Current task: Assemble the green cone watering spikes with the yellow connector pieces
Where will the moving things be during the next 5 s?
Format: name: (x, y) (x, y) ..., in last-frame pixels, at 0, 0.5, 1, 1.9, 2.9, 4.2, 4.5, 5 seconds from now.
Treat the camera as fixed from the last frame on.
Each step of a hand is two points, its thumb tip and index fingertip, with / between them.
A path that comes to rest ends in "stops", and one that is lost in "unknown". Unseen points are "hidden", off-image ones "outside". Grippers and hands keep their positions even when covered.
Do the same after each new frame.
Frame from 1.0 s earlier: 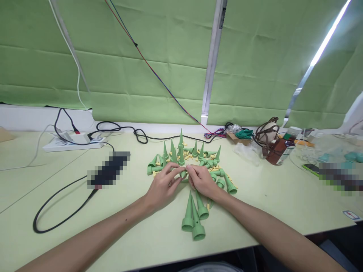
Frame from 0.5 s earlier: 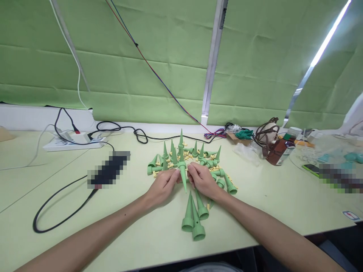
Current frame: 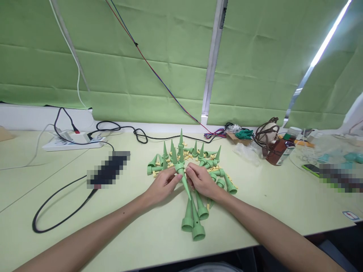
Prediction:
green cone watering spike: (184, 179) (185, 179) (181, 175) (180, 179) (182, 180) (179, 173) stops
left hand: (182, 174)/(177, 184) (185, 179)/(180, 180) (184, 181)/(185, 176) (176, 179)/(184, 174) (179, 171)/(174, 188) (181, 176)/(179, 180) (181, 178)/(178, 180) (182, 180)/(180, 182)

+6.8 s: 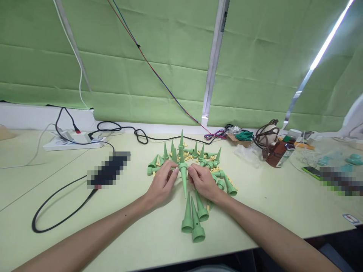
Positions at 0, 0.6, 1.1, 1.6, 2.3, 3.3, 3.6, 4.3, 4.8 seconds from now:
left hand: (177, 170)/(179, 174) (181, 174)/(177, 185) (183, 178)/(182, 174) (183, 182)/(183, 175) (182, 181)/(184, 175) (177, 182)/(185, 176) (177, 176)/(180, 175) (179, 172)/(174, 186) (180, 174)/(174, 185)

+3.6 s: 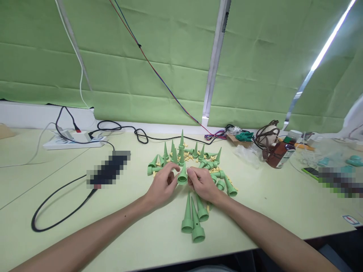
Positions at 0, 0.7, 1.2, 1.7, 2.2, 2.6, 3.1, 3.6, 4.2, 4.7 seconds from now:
left hand: (177, 176)/(180, 175) (180, 172)/(174, 186) (181, 174)/(175, 185) (181, 177)/(183, 180) (182, 181)/(180, 184) (182, 181)/(187, 178) (181, 181)/(188, 176) (181, 177)/(182, 169) (177, 171)/(178, 188) (182, 174)/(176, 190)

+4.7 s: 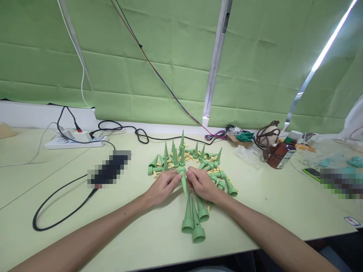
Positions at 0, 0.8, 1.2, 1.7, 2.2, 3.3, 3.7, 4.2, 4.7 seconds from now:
left hand: (182, 174)/(177, 190) (184, 179)/(176, 188) (185, 181)/(175, 189) (184, 183)/(182, 182) (185, 183)/(181, 183) (184, 185)/(186, 179) stops

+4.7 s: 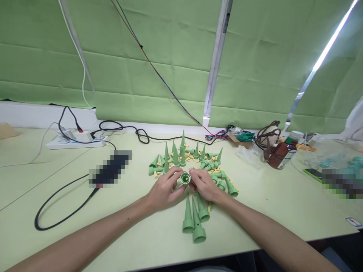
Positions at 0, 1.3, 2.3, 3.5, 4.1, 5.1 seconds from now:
green cone watering spike: (185, 178) (184, 183) (180, 179) (180, 184) (182, 178) (187, 185)
left hand: (184, 184)/(187, 178) (173, 180)/(185, 176) (170, 180)/(182, 175) (178, 172)/(174, 186) (179, 176)/(181, 176) (180, 184)/(186, 184)

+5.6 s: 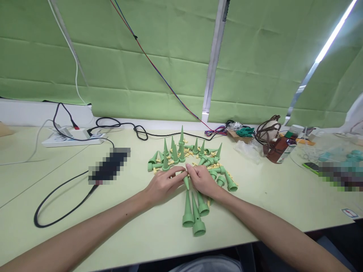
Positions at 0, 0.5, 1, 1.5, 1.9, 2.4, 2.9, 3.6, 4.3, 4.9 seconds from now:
green cone watering spike: (186, 181) (186, 179) (184, 178) (184, 176) (182, 172) (182, 172) (181, 172) (182, 174) (178, 177) (177, 178)
left hand: (180, 178)/(188, 175) (182, 181)/(189, 177) (188, 179)/(187, 185) (187, 174)/(186, 182) (183, 168)/(184, 178) (181, 166)/(175, 186) (183, 168)/(173, 185) (182, 166)/(181, 179) (185, 172)/(175, 181) (184, 173)/(174, 182)
right hand: (186, 164)/(197, 180) (185, 167)/(197, 180) (186, 167)/(196, 181) (186, 167)/(195, 181) (182, 171)/(193, 181) (180, 179)/(191, 184) (180, 181)/(190, 186) (177, 179)/(191, 184) (176, 184)/(186, 188) (176, 185)/(186, 188)

